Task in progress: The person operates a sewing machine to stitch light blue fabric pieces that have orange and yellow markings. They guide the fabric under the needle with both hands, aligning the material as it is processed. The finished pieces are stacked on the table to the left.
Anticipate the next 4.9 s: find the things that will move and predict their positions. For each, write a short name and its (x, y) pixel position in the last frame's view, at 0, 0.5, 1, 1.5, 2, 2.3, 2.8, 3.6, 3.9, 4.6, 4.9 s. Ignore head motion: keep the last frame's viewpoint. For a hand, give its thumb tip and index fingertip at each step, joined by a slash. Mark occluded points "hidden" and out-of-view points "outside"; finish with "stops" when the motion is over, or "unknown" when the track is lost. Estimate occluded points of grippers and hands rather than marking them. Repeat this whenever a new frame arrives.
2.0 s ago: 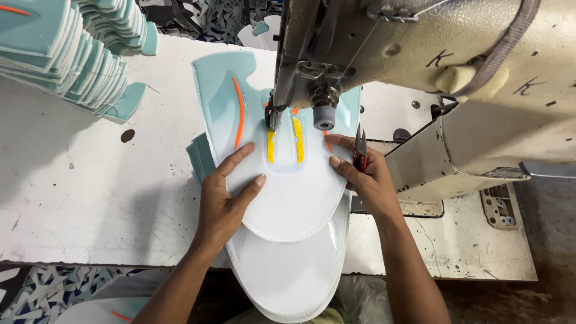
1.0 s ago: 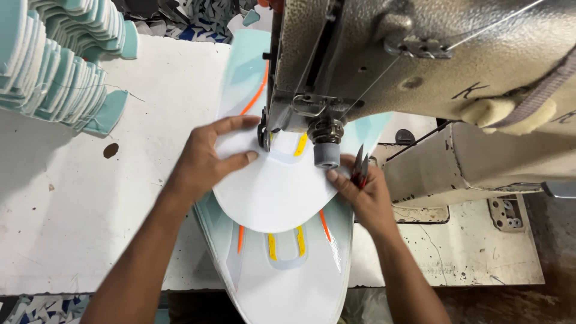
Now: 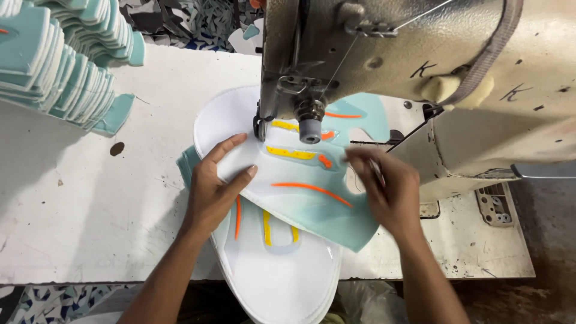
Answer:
red-handled thread snips: (376, 173) (357, 135) (355, 181) (360, 154) (364, 238) (356, 243) outside (360, 218) (361, 190) (358, 165) (360, 146)
light blue and white shoe upper: (288, 144) (281, 158) (270, 163) (273, 145) (277, 131) (277, 131) (277, 131) (277, 131) (277, 131) (258, 91) (254, 76)
light blue and white shoe upper: (280, 238) (280, 238) (280, 238) (280, 238) (280, 238) (280, 252) outside (273, 210) (278, 186) (279, 169) (276, 168)
left hand: (255, 168)/(245, 135) (237, 142)/(219, 90) (212, 183)/(203, 142) (218, 156)/(208, 115) (233, 252)/(195, 216) (252, 252)/(220, 221) (218, 320)/(190, 261) (239, 178)/(227, 147) (243, 157)/(230, 128) (183, 104)/(191, 103) (205, 73)/(217, 83)
right hand: (355, 160)/(350, 151) (335, 151)/(343, 144) (326, 183)/(329, 162) (331, 155)/(336, 136) (353, 231)/(365, 211) (326, 246)/(352, 218) outside/(340, 277) (321, 213)/(327, 188) (323, 188)/(330, 167) (321, 166)/(326, 145) (354, 158)/(359, 143)

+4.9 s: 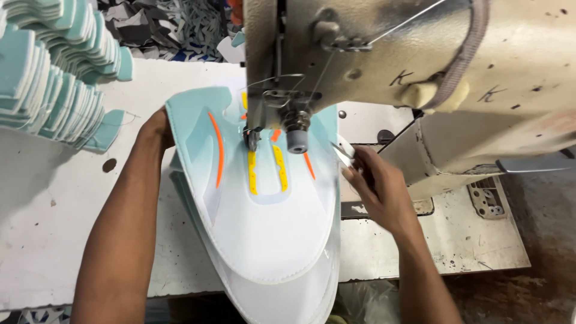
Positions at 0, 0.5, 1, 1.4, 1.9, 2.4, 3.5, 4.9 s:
red-handled thread snips: (349, 157) (352, 164) (356, 171) (358, 177) (346, 160) (343, 141) (313, 244) (358, 205)
light blue and white shoe upper: (240, 90) (216, 46) (220, 36) (222, 60) hidden hidden hidden hidden
light blue and white shoe upper: (267, 182) (267, 182) (267, 182) (271, 192) (270, 179) (267, 161) (282, 163) (271, 184)
left hand: (191, 91)/(204, 99) (215, 73)/(205, 51) (210, 58)/(191, 45) (213, 229)/(177, 184) (243, 214)/(230, 178) (241, 189)/(227, 154) (275, 213)/(247, 177) (212, 210)/(199, 172)
right hand: (344, 170)/(349, 154) (298, 112)/(308, 113) (292, 117)/(294, 114) (338, 192)/(336, 159) (316, 174)/(314, 154) (316, 155)/(315, 137) (294, 239)/(289, 217) (331, 204)/(332, 183)

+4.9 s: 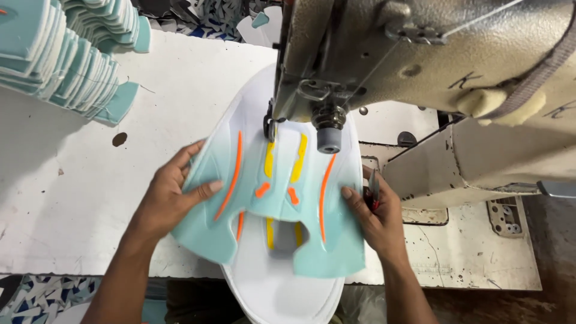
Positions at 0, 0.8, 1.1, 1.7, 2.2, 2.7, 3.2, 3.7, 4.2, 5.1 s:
red-handled thread snips: (372, 193) (393, 152) (371, 234) (378, 252) (366, 251) (371, 212) (376, 174) (376, 151) (345, 112) (399, 131)
light blue and white shoe upper: (284, 162) (286, 127) (286, 127) (286, 127) (286, 127) (286, 127) (286, 127) (286, 127) (260, 34) (251, 34)
light blue and white shoe upper: (284, 241) (284, 241) (284, 241) (285, 295) (278, 263) (277, 217) (288, 179) (294, 164) (292, 158) (292, 158)
left hand: (220, 184)/(209, 143) (188, 141)/(185, 121) (245, 252)/(208, 212) (244, 270)/(207, 222) (234, 216)/(231, 192) (243, 179)/(237, 155) (248, 151)/(240, 130) (185, 100)/(175, 84) (212, 50)/(224, 43) (171, 73)/(137, 48)
right hand: (344, 190)/(346, 168) (370, 142)/(364, 131) (341, 237)/(361, 216) (342, 252)/(363, 233) (338, 237)/(349, 217) (328, 216)/(335, 190) (335, 177)/(343, 154) (335, 158)/(341, 135) (343, 125)/(349, 105) (366, 134)/(377, 115)

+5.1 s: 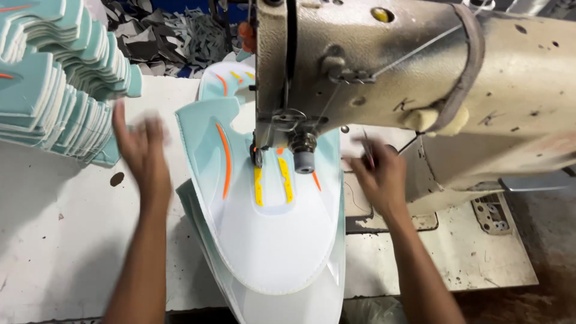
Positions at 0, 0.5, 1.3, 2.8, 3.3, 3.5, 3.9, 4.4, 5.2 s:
red-handled thread snips: (369, 153) (342, 181) (344, 166) (347, 145) (357, 215) (357, 213) (354, 188) (375, 222) outside
light blue and white shoe upper: (273, 193) (268, 201) (270, 167) (285, 184) (267, 201) (268, 202) (267, 184) (266, 164) (266, 164)
light blue and white shoe upper: (292, 309) (292, 309) (292, 309) (292, 309) (292, 309) (292, 309) (292, 309) (292, 309) outside
left hand: (160, 122)/(128, 104) (249, 230)/(237, 197) (246, 188)/(239, 157) (242, 191)/(247, 160) (223, 229)/(211, 182) (224, 228)/(208, 183) (223, 196)/(209, 154) (185, 255)/(156, 237) outside
right hand: (341, 158)/(348, 140) (316, 193)/(313, 171) (317, 175)/(318, 156) (330, 156)/(337, 145) (330, 222)/(330, 207) (329, 217)/(328, 202) (327, 191)/(328, 175) (363, 221)/(361, 205) outside/(400, 306)

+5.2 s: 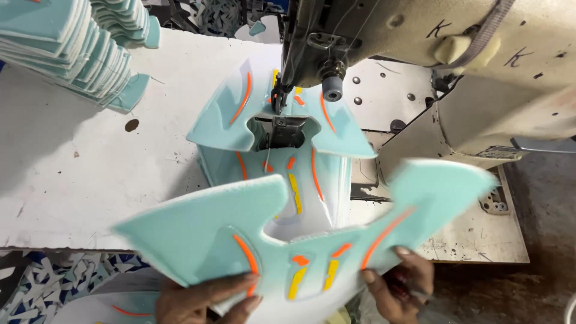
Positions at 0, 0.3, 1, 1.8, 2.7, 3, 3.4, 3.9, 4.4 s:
red-handled thread snips: (407, 290) (359, 192) (365, 152) (358, 122) (378, 134) (384, 138) (364, 134) (361, 117) (360, 118)
light blue and white shoe upper: (285, 92) (285, 92) (285, 92) (257, 68) outside (251, 23) hidden hidden hidden
light blue and white shoe upper: (311, 283) (285, 182) (290, 139) (290, 126) (290, 126) (290, 126) (291, 134) (294, 115) (295, 103)
left hand: (254, 284)/(248, 269) (249, 160)/(245, 142) (252, 124)/(247, 108) (205, 85)/(206, 87) (230, 25)/(208, 6) (210, 146)/(183, 112) (267, 168)/(256, 140) (270, 147)/(259, 118) (270, 130)/(262, 102)
right hand: (362, 265)/(394, 243) (327, 187)/(344, 159) (329, 153)/(346, 129) (345, 134)/(357, 109) (311, 86)/(311, 74) (359, 140)/(364, 120) (336, 142)/(338, 123) (333, 125)/(337, 108) (338, 124)/(338, 111)

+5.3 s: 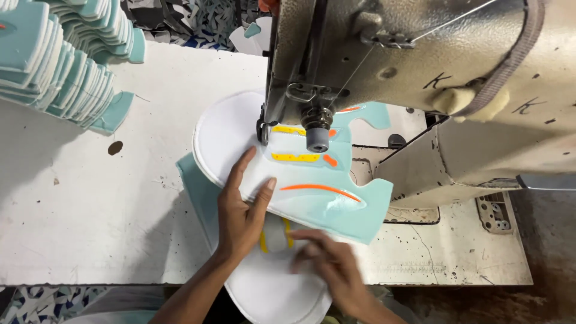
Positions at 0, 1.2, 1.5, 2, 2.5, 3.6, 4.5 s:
red-handled thread snips: (322, 257) (368, 196) (368, 180) (395, 187) (345, 243) (356, 232) (367, 161)
light blue and white shoe upper: (290, 147) (272, 163) (274, 150) (274, 127) stops
light blue and white shoe upper: (276, 241) (276, 241) (276, 241) (276, 241) (278, 244) (266, 235) (285, 174)
left hand: (273, 179)/(253, 148) (229, 182)/(216, 138) (230, 160)/(218, 117) (159, 170)/(149, 151) (252, 252)/(200, 216) (235, 201)/(230, 184) (248, 165)/(242, 148)
right hand: (314, 247)/(291, 236) (341, 194)/(344, 181) (340, 178)/(344, 164) (375, 179)/(375, 169) (317, 245)/(341, 216) (320, 225)/(339, 187) (329, 166)/(340, 136)

